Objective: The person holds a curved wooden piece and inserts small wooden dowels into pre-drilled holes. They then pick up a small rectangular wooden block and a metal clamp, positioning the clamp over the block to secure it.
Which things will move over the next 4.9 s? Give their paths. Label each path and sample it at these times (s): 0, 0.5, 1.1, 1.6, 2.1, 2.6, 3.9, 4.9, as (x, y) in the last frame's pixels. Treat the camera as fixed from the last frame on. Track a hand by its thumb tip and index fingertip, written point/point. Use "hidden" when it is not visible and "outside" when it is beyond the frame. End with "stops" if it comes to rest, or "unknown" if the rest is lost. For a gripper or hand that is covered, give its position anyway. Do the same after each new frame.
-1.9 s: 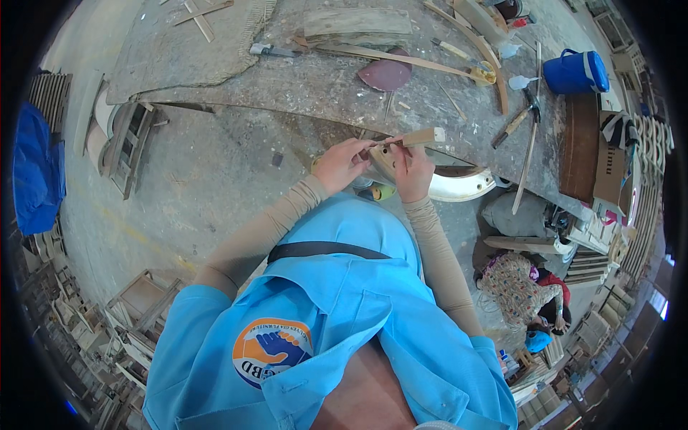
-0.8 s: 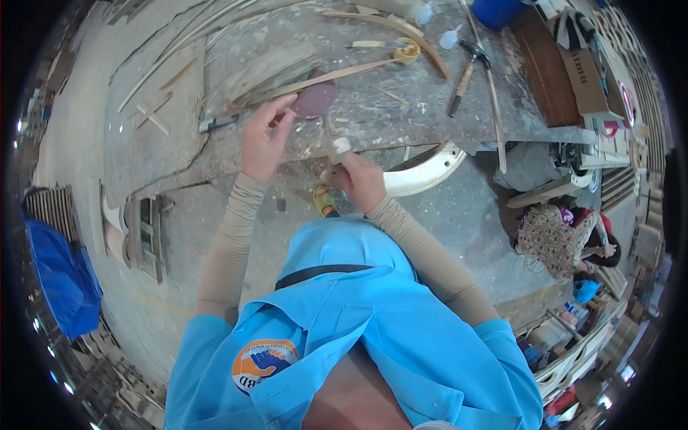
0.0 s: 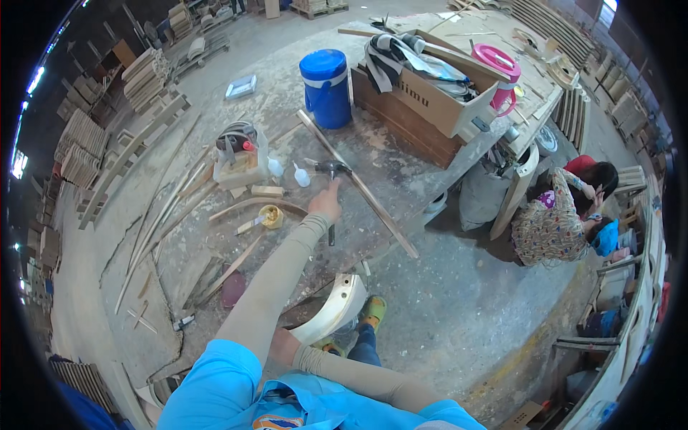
claw hammer: (332, 193) (223, 232) (181, 348) (200, 344) (215, 344) (219, 345) (218, 348) (211, 349)
chisel with plain wooden handle: hidden hidden (278, 322) (274, 300) (273, 301) (272, 302) (270, 312) (270, 318)
left hand: (334, 203)/(336, 179) (228, 272)/(215, 207) (192, 350)/(192, 346) (210, 350)/(210, 338) (224, 350)/(224, 339) (229, 351)/(233, 347) (229, 354)/(233, 349) (221, 356)/(222, 347)
right hand: (264, 348)/(255, 340) (265, 345)/(260, 334) (275, 329)/(276, 323) (270, 322)/(269, 318) (269, 325)/(272, 320) (268, 326)/(271, 320) (269, 330)/(269, 325) (272, 332)/(275, 328)

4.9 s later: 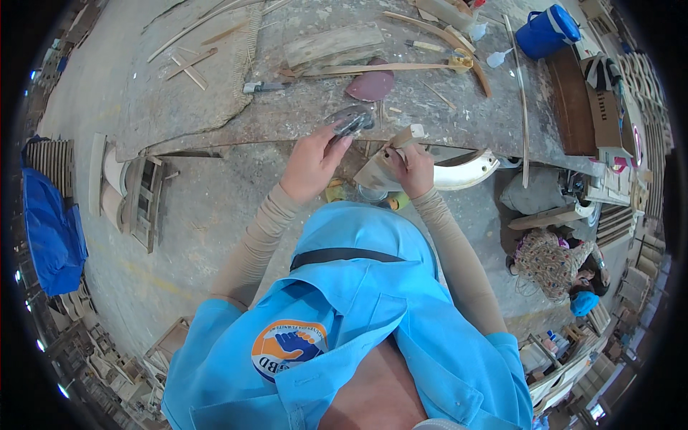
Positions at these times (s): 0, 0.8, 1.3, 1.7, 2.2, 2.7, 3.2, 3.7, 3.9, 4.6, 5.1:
claw hammer: (348, 125) (385, 112) (360, 114) (386, 114) (366, 98) (354, 111) (406, 116) (360, 102) (350, 109) (355, 114) (402, 134)
left hand: (348, 142)/(347, 132) (383, 135)/(381, 115) (364, 133)/(360, 116) (383, 141)/(385, 114) (373, 122)/(369, 101) (357, 130)/(355, 112) (396, 131)/(402, 99) (362, 125)/(358, 105) (356, 126)/(348, 110) (358, 132)/(353, 117) (389, 145)/(403, 111)

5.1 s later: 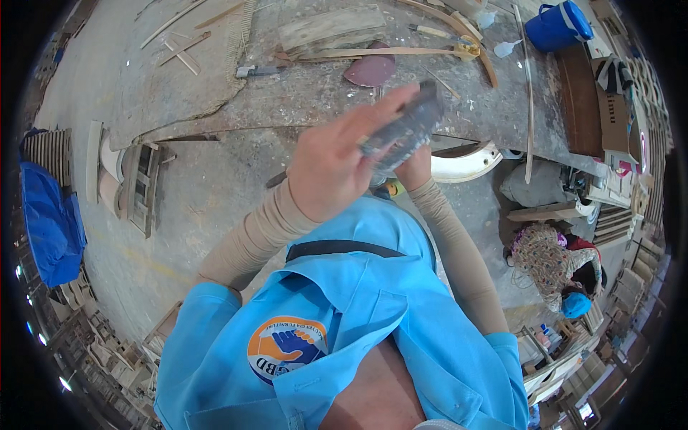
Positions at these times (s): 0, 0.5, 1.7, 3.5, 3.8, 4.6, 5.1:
claw hammer: (400, 127) (351, 92) (415, 132) (352, 131) (368, 140) (359, 149) (359, 149)
chisel with plain wooden handle: (414, 123) (419, 121) hidden (446, 118) stops
left hand: (386, 138)/(402, 102) (357, 115)/(352, 93) (388, 145)/(405, 111) (352, 147)/(348, 134) (365, 152)/(367, 137) (359, 160)/(365, 137) (361, 160)/(366, 136)
right hand: (388, 143)/(389, 136) (393, 137)/(396, 129) (390, 140)/(388, 132) (411, 125)/(411, 124) stops

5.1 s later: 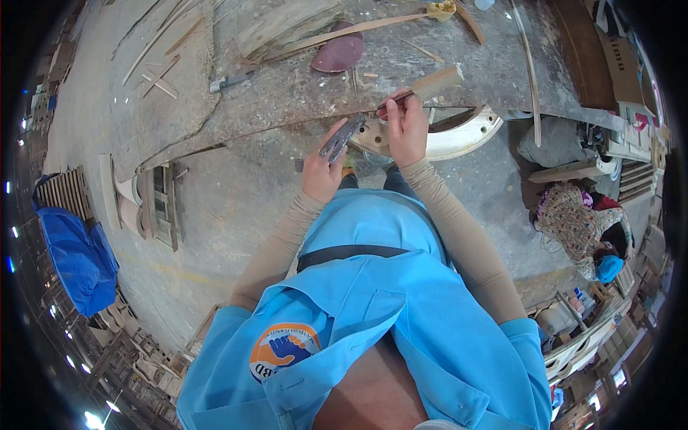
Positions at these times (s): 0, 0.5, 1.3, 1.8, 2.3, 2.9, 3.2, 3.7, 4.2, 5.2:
claw hammer: (341, 139) (340, 139) (340, 139) (316, 134) (280, 142) (284, 142) (286, 138) (289, 136) (298, 111) (277, 105)
chisel with plain wooden handle: (427, 86) (425, 85) (422, 82) (415, 85) (400, 96) (401, 94) (398, 94) (393, 96) (381, 102) (388, 97)
left hand: (345, 149)/(345, 124) (345, 150)/(344, 126) (345, 148)/(343, 126) (321, 142)/(317, 125) (286, 150)/(292, 150) (288, 150)/(294, 154) (289, 148)/(294, 152) (292, 146)/(296, 146) (303, 128)/(302, 109) (285, 120)/(286, 107)
right hand: (390, 102)/(391, 101) (389, 102)/(389, 99) (386, 103)/(388, 101) (381, 109)/(384, 105) (374, 119)/(377, 112) (375, 119)/(378, 113) (374, 119)/(379, 114) (372, 121)/(373, 113) stops

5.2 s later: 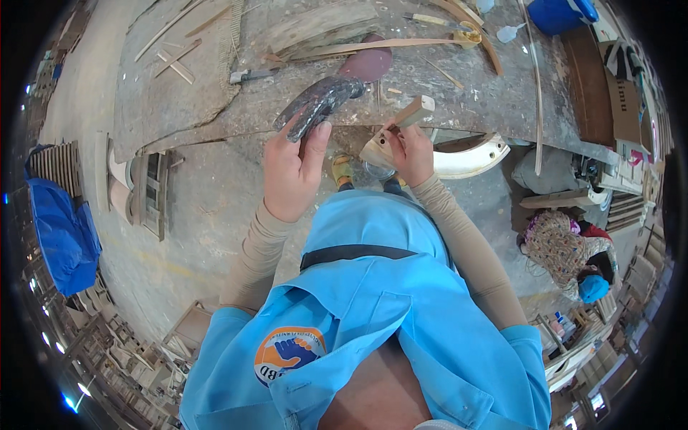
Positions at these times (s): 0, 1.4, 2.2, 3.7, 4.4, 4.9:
claw hammer: (317, 107) (354, 111) (341, 109) (335, 116) (336, 119) (339, 119)
chisel with plain wooden handle: (410, 114) (397, 120) (404, 117) (408, 127) (410, 120) (404, 126)
left hand: (325, 123)/(324, 111) (353, 136)/(355, 106) (349, 128)/(344, 106) (347, 130)/(346, 105) (345, 137)/(344, 115) (343, 142)/(346, 111)

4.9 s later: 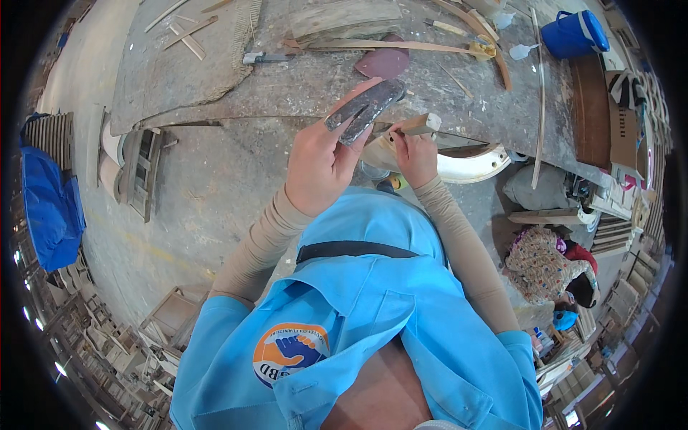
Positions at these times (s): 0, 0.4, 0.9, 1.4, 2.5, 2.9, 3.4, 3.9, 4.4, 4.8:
claw hammer: (364, 109) (406, 138) (346, 88) (352, 128) (338, 152) (323, 160) (328, 133) (364, 101) (380, 110) (380, 110)
chisel with plain wooden handle: (417, 126) (430, 122) (447, 118) (468, 106) (543, 69) stops
chisel with red-lettered wooden handle: (484, 25) (484, 25) (484, 25) (484, 25) (473, 23) (476, 20) (493, 120) (485, 155) (488, 169) (465, 146)
left hand: (365, 132)/(372, 101) (394, 146)/(420, 104) (351, 114)/(347, 108) (355, 145)/(350, 130) (349, 169)/(342, 166) (334, 175)/(328, 183) (337, 148)/(332, 135) (373, 124)/(364, 106) (389, 135)/(385, 113) (387, 133)/(385, 117)
right hand: (394, 137)/(394, 130) (389, 140)/(391, 130) (406, 124)/(404, 122) (445, 110)/(436, 109) (485, 32)/(484, 30) (488, 26)/(488, 28) (490, 127)/(484, 116) (473, 154)/(479, 147) (476, 166)/(485, 160) (438, 149)/(451, 140)

